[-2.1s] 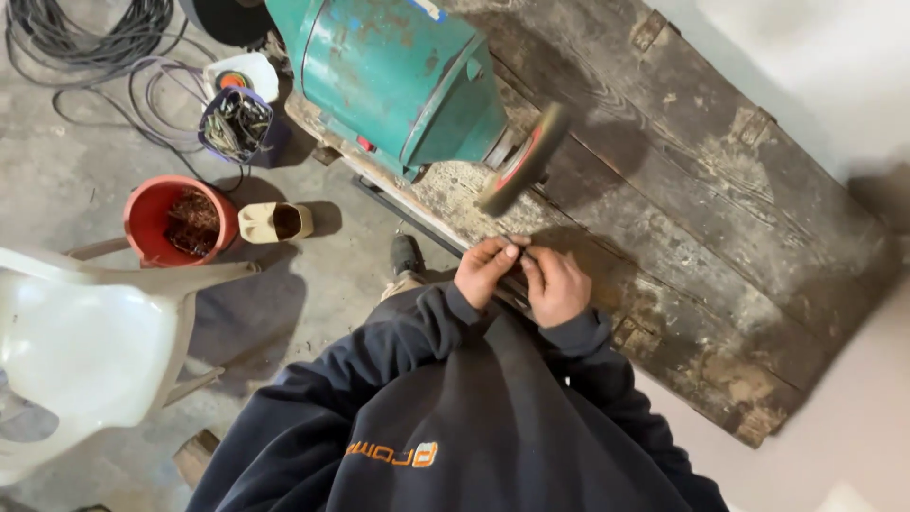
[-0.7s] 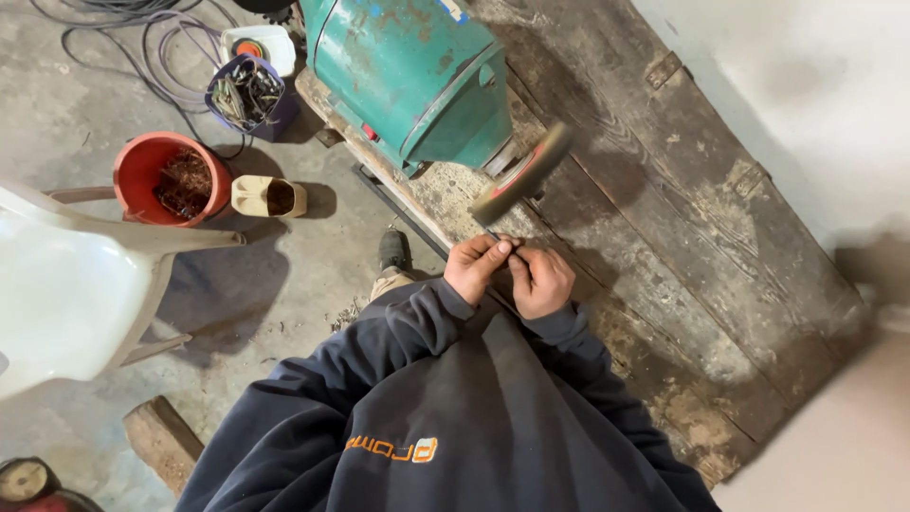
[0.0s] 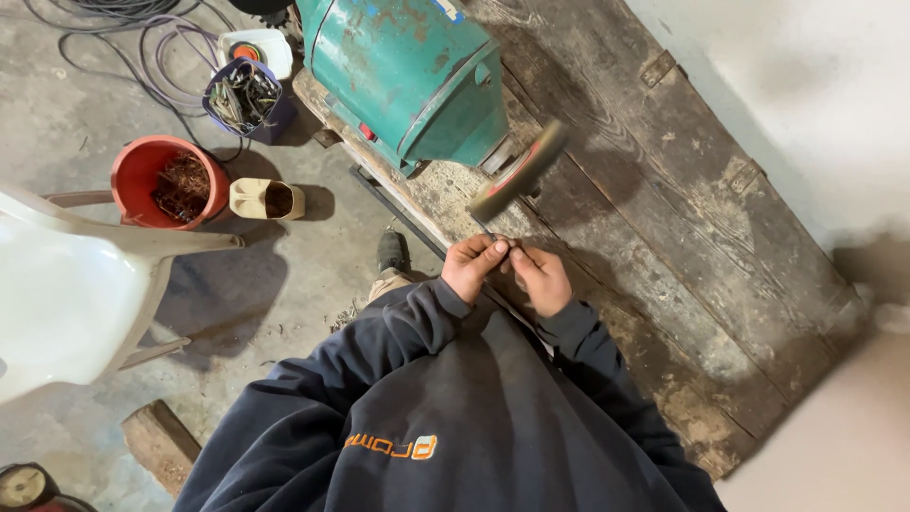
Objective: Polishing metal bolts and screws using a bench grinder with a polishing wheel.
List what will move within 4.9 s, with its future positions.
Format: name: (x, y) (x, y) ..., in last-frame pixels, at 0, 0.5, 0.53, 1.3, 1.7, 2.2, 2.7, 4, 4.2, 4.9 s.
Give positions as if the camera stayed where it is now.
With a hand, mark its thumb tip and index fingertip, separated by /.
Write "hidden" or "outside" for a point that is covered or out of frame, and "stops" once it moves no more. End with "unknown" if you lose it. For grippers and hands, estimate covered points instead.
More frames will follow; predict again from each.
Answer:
long thin metal bolt: (503, 243) (504, 246) (505, 243) (505, 242) (496, 240) (489, 237) (503, 241) (497, 226) (500, 222) (486, 232)
left hand: (501, 245)/(508, 252) (503, 248)/(510, 252) (502, 248)/(509, 252) (500, 241)/(509, 247) (495, 245)/(505, 249) (492, 240)/(501, 248) (491, 237)/(500, 241) (455, 222)/(456, 219) (457, 223)/(454, 221) (441, 225)/(443, 247)
right hand: (517, 252)/(507, 262) (512, 255)/(514, 253) (512, 255)/(512, 251) (507, 252)/(513, 248) (508, 255)/(504, 264) (506, 244)/(501, 246) (518, 247)/(517, 263) (539, 227)/(543, 224) (540, 228)/(543, 224) (528, 231)/(528, 231)

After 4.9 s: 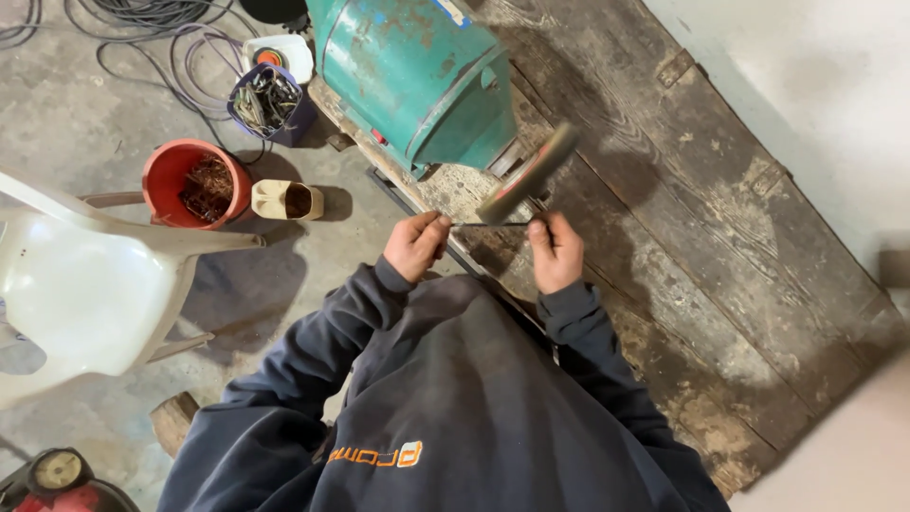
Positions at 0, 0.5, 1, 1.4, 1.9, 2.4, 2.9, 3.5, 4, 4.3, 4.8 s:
long thin metal bolt: (489, 225) (477, 223) (505, 224) (492, 224) (488, 223) (516, 219) (510, 215) (516, 216) (546, 236) (494, 258) (486, 218)
left hand: (444, 219)/(446, 240) (431, 215)/(432, 243) (459, 230)/(462, 242) (441, 224)/(447, 240) (439, 219)/(439, 242) (472, 215)/(478, 231) (464, 200)/(467, 224) (470, 198)/(471, 225) (487, 242)/(496, 258) (484, 272)/(488, 262) (458, 215)/(454, 205)
right hand: (532, 223)/(532, 222) (524, 221)/(522, 223) (553, 212)/(545, 218) (540, 218)/(531, 214) (538, 219)/(536, 223) (565, 212)/(555, 219) (557, 210)/(546, 227) (567, 215)/(552, 229) (561, 242)/(557, 235) (515, 257)/(507, 246) (508, 231)/(515, 230)

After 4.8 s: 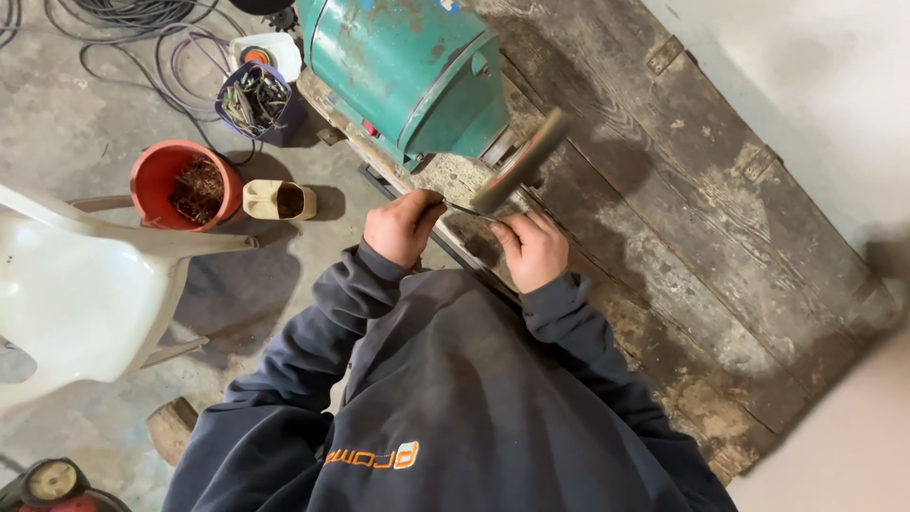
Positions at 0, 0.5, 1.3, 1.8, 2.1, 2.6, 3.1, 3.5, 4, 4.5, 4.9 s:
long thin metal bolt: (472, 212) (479, 212) (477, 206) (482, 215) (472, 207) (480, 216) (482, 206) (485, 204) (487, 205) (487, 211) (499, 213)
left hand: (442, 210)/(438, 200) (451, 206)/(446, 202) (450, 201)/(449, 188) (455, 222)/(452, 195) (443, 215)/(442, 188) (438, 225)/(448, 194) (443, 212)/(451, 184) (449, 209)/(455, 185) (451, 210)/(458, 185) (458, 206)/(461, 189) (465, 215)/(467, 189)
right hand: (494, 225)/(502, 224) (498, 224)/(507, 223) (500, 224)/(503, 229) (501, 230)/(503, 224) (490, 222)/(495, 233) (499, 227)/(495, 243) (503, 220)/(495, 241) (511, 220)/(506, 237) (512, 218)/(508, 242) (511, 227)/(498, 240) (508, 230)/(511, 227)

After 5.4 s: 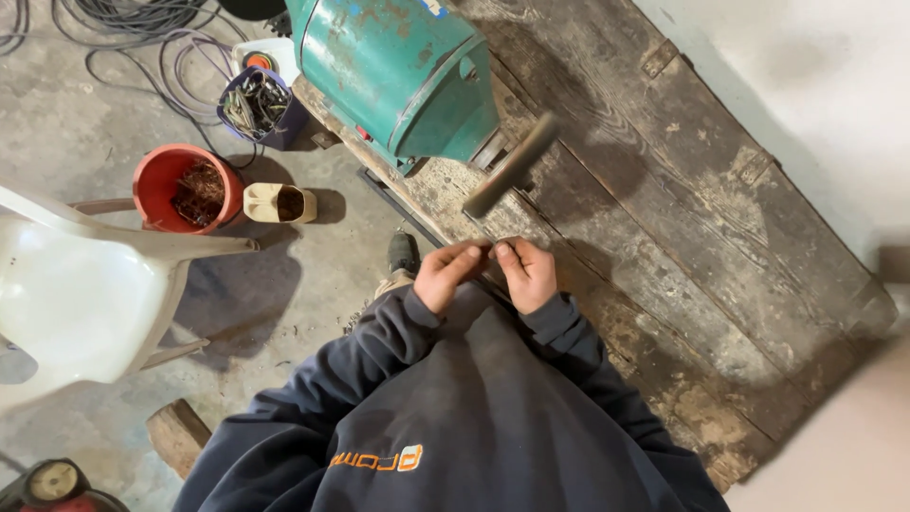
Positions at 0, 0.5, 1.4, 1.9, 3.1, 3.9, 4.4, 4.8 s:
left hand: (472, 253)/(484, 238) (481, 245)/(497, 238) (479, 252)/(496, 244) (485, 250)/(493, 255) (481, 238)/(495, 240) (485, 236)/(487, 246) (474, 240)/(490, 229) (477, 238)/(485, 240)
right hand: (500, 246)/(495, 247) (494, 247)/(485, 242) (499, 254)/(496, 275) (492, 261)/(494, 280) (485, 251)/(487, 261) (483, 256)/(487, 264) (487, 258)/(488, 258) (486, 260)/(489, 269)

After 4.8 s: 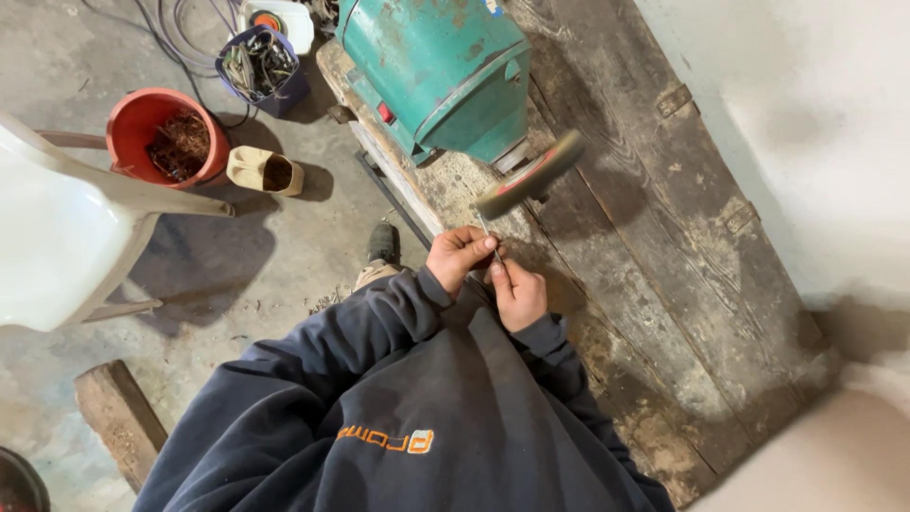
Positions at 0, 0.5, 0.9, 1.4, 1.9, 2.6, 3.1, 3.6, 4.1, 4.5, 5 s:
long thin metal bolt: (493, 246) (495, 263) (500, 257) (498, 281) (487, 255) (478, 297) (439, 231) (381, 191) hidden hidden hidden
left hand: (488, 242)/(494, 245) (491, 251)/(503, 253) (500, 251)/(509, 254) (497, 272)/(502, 274) (490, 253)/(491, 258) (471, 298)/(479, 286) (402, 226)/(402, 228) (361, 282)/(352, 276) (363, 315)/(360, 302) (342, 294)/(337, 279) (332, 273)/(333, 261)
right hand: (494, 266)/(493, 274) (490, 278)/(491, 289) (496, 277)/(490, 276) (494, 280)/(491, 279) (485, 280)/(474, 290) (459, 285)/(455, 278) (472, 235)/(471, 232) (397, 194)/(399, 193) (394, 209)/(402, 206) (433, 231)/(436, 231) (425, 256)/(427, 258)

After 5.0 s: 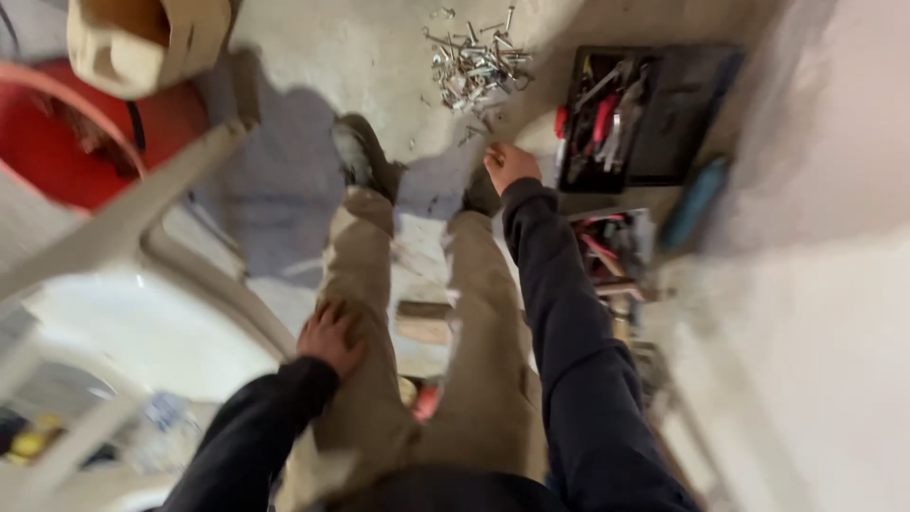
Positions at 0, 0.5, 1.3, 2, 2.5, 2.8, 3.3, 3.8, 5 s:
long thin metal bolt: hidden hidden (529, 413) outside outside outside outside outside outside
left hand: (367, 344)/(354, 310) (359, 358)/(350, 329) (398, 494)/(393, 441) outside outside outside outside outside outside
right hand: (487, 154)/(493, 147) (486, 109)/(492, 91) (573, 424)/(568, 403) outside outside outside outside outside outside

